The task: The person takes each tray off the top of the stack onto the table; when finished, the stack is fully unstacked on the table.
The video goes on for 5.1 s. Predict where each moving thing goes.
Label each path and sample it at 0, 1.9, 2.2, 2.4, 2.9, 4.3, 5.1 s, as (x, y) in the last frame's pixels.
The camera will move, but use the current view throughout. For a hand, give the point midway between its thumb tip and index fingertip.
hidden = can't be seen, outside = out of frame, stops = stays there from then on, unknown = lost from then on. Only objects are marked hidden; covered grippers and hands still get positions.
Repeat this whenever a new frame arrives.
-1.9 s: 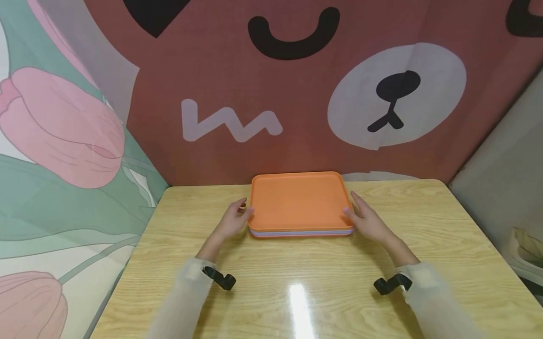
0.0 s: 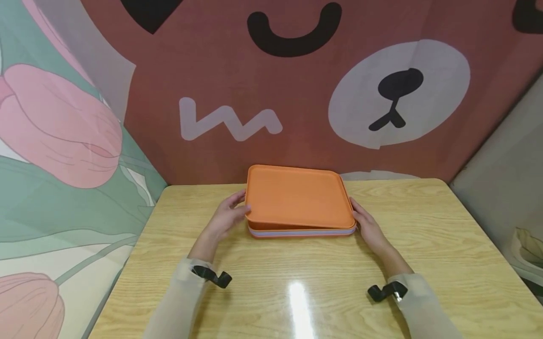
orange plastic tray: (298, 197) (195, 199) (196, 210) (198, 210) (204, 210) stops
orange plastic tray: (276, 227) (276, 227) (276, 227) (276, 227) (276, 227) (276, 227) (301, 201)
left hand: (250, 199) (142, 213) (145, 217) (151, 216) (153, 219) (252, 211) (253, 212)

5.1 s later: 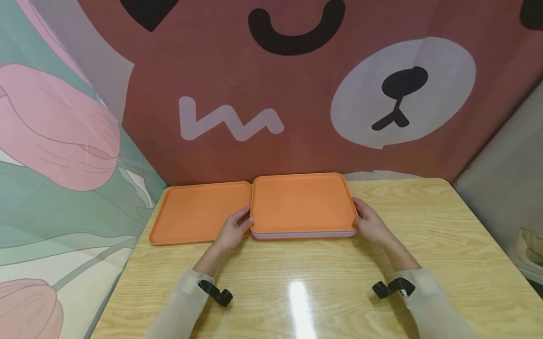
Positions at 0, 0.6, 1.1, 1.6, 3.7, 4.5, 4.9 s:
orange plastic tray: (303, 202) (305, 199) (307, 198) (327, 196) hidden (411, 211) (408, 206)
right hand: (356, 208) (359, 204) (362, 202) (390, 204) unknown

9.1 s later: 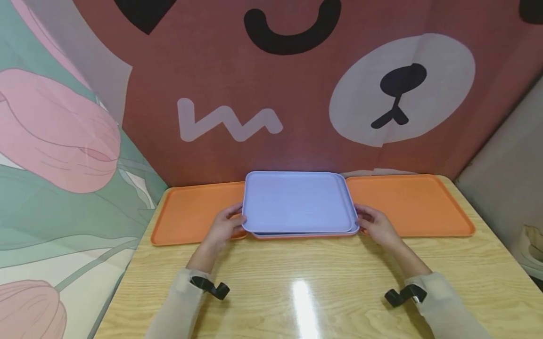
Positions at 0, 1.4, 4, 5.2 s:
lavender plastic tray: (295, 202) (257, 214) (189, 286) (190, 286)
left hand: (248, 211) (204, 225) (128, 306) (133, 277)

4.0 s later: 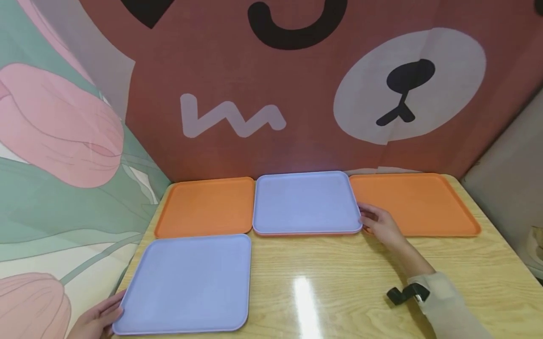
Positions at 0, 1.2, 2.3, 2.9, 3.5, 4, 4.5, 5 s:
lavender plastic tray: (306, 202) (306, 202) (306, 202) (306, 202) (306, 202) (306, 202) (293, 201) (294, 200)
left hand: (131, 300) (136, 271) (222, 208) (248, 204) (257, 204) stops

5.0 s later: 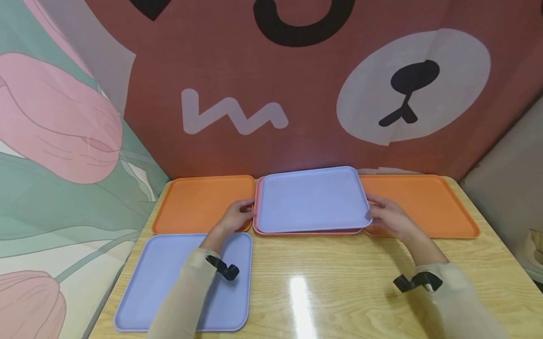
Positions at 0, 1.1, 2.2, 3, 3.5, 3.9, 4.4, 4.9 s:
lavender plastic tray: (312, 200) (327, 211) (350, 269) (350, 282) (333, 286) (321, 284) (317, 284) (317, 285)
right hand: (368, 205) (391, 219) (428, 275) (426, 288) (410, 295) (389, 293) stops

